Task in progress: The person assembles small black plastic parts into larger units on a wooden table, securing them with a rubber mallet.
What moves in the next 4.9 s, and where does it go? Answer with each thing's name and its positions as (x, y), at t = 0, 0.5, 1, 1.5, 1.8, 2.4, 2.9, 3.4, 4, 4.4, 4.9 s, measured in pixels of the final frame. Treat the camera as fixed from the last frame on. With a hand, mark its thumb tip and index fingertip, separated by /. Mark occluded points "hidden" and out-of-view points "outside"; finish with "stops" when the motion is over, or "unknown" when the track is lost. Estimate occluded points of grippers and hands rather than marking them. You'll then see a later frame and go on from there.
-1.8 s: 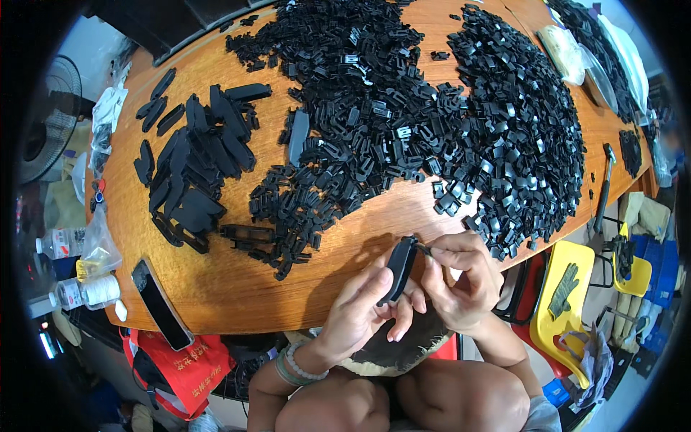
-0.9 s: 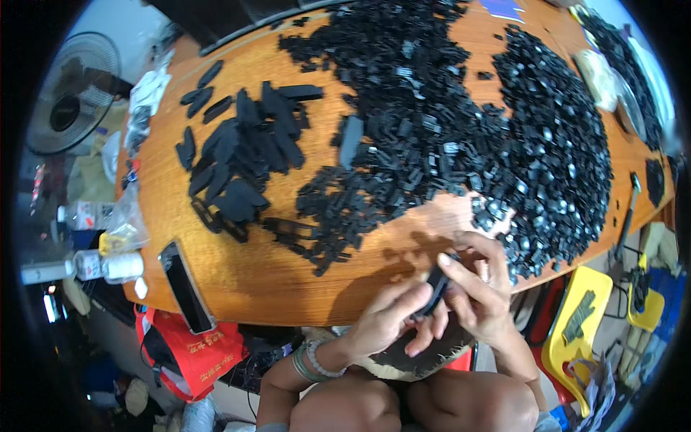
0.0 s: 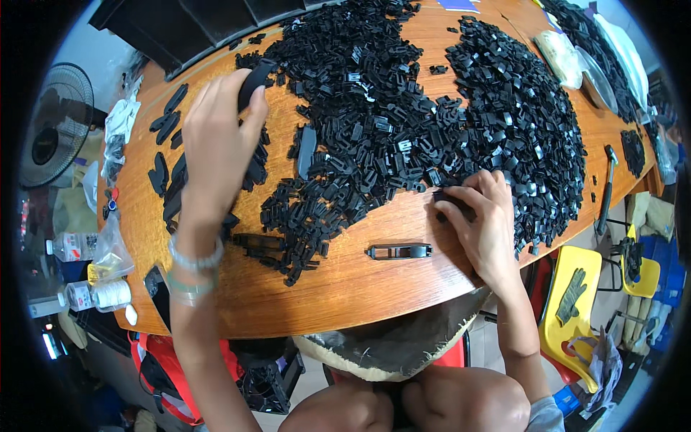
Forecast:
long black plastic shell: (254, 83) (390, 277) (394, 281) (407, 295) (398, 289) (387, 243) stops
long black plastic shell: (306, 151) (306, 151) (306, 151) (306, 151) (306, 151) (316, 150) (365, 260) (380, 267) (385, 304) (395, 291) (395, 260)
small black plastic clip: (442, 198) (425, 249) (406, 258) hidden hidden hidden hidden hidden hidden hidden hidden
small black plastic clip: hidden hidden hidden hidden hidden (448, 176) (448, 199) (393, 246) hidden hidden hidden
left hand: (259, 89)/(249, 75) (385, 281)/(396, 258) (391, 287)/(388, 252) (402, 300)/(418, 286) (300, 159)/(292, 160) (308, 166)/(308, 163) (347, 242)/(365, 235) (366, 260)/(371, 226) (385, 283)/(409, 286) (239, 130)/(228, 147) (232, 123)/(226, 137)
right hand: (451, 204)/(454, 191) (422, 250)/(432, 240) (412, 274)/(415, 254) (426, 291)/(406, 271) (422, 299)/(422, 281) (453, 186)/(458, 172) (449, 204)/(453, 189) (399, 261)/(405, 244) (417, 288)/(400, 267) (425, 300)/(422, 280) (459, 220)/(456, 202)

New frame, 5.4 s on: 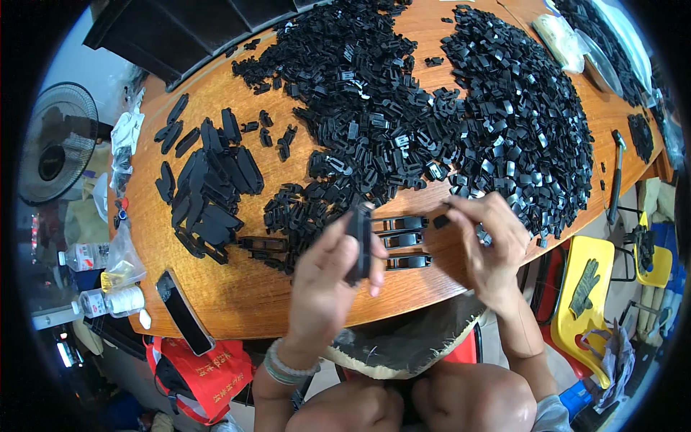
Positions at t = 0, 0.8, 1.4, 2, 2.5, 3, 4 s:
long black plastic shell: (358, 244) (376, 283) (390, 302) (394, 257) stops
long black plastic shell: hidden hidden hidden (262, 162) (394, 291) (391, 289) (388, 326)
small black plastic clip: (445, 206) (401, 245) hidden hidden hidden hidden hidden
small black plastic clip: (441, 221) (441, 221) (441, 221) (443, 220) (413, 264) (404, 264) hidden
left hand: (343, 237)/(368, 212) (381, 270)/(402, 238) (242, 184)/(250, 167) (258, 178)/(251, 172) (387, 297)/(387, 250) (393, 298)/(381, 249) (355, 287)/(358, 270)
right hand: (453, 214)/(455, 201) (416, 282)/(404, 254) (428, 306)/(422, 284) (453, 223)/(454, 210) (425, 267)/(427, 257) (411, 279)/(413, 267) (426, 317)/(410, 298)

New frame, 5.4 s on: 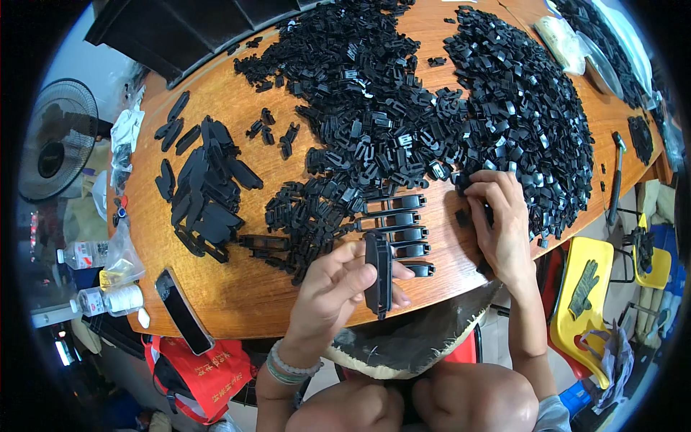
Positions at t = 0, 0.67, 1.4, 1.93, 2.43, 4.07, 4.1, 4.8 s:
long black plastic shell: (378, 272) (364, 288) (380, 287) (396, 277) (399, 280) stops
long black plastic shell: (243, 173) (243, 173) (243, 173) (243, 173) (243, 173) (266, 217) (267, 217) (399, 261)
small black plastic clip: hidden hidden (448, 175) (419, 246) (410, 258) hidden hidden hidden
small black plastic clip: hidden hidden hidden hidden hidden (438, 203) (440, 204) (427, 247)
left hand: (372, 269)/(388, 251) (354, 274)/(352, 266) (361, 270)/(376, 249) (386, 282)/(395, 246) (395, 286)/(394, 252) (235, 254)/(254, 241) (234, 255)/(257, 243) (382, 284)/(394, 245)
right hand: (474, 201)/(475, 192) (478, 195)/(479, 183) (450, 178)/(459, 168) (432, 262)/(426, 238) (420, 274)/(416, 258) (442, 203)/(448, 189) (445, 209)/(449, 196) (429, 253)/(429, 231)

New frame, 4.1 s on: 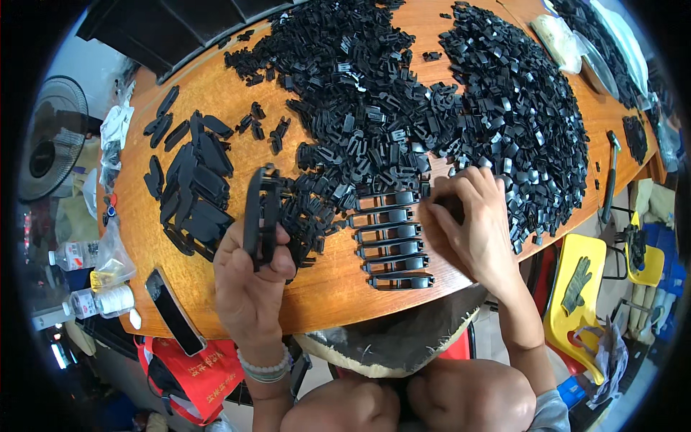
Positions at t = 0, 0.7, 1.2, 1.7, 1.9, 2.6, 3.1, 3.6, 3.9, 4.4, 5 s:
long black plastic shell: (261, 214) (396, 259) (399, 266) (399, 277) (397, 325) (408, 289) (411, 289) (411, 289) (413, 290) (404, 291) (401, 291)
small black plastic clip: (437, 201) (425, 245) (417, 247) (418, 248) hidden hidden hidden hidden hidden hidden hidden
rubber mallet with yellow tip: (612, 174) (612, 174) (612, 174) (612, 174) (612, 174) (612, 174) (612, 175) (622, 188) (506, 310) (491, 314) (470, 287)
left hand: (227, 254)/(251, 241) (379, 283)/(391, 242) (391, 294)/(391, 247) (377, 302)/(391, 256) (379, 326)/(399, 311) (403, 301)/(395, 292) (403, 303)/(396, 292) (401, 307)/(407, 292) (406, 308)/(412, 293) (406, 315)/(397, 296) (412, 301)/(399, 275)
right hand: (442, 206)/(447, 193) (427, 251)/(428, 228) (421, 274)/(417, 248) (419, 283)/(418, 251) (429, 313)/(422, 299) (460, 217)/(470, 200) (611, 180)/(625, 179) (622, 191)/(632, 175) (512, 329)/(511, 304) (505, 330)/(495, 302) (492, 313)/(479, 279)

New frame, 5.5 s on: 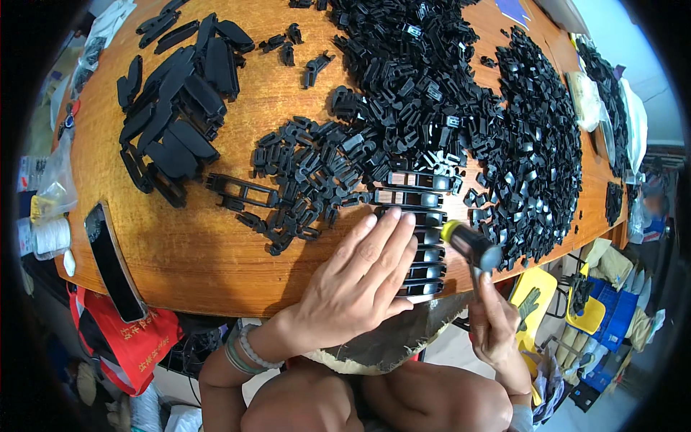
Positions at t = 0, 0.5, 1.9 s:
rubber mallet with yellow tip: (477, 279) (470, 244) (532, 247)
left hand: (406, 302)/(404, 241) (414, 309)/(403, 224) (422, 309)/(410, 207)
right hand: (470, 308)/(480, 269) (476, 285)/(481, 240) (523, 275)/(533, 235)

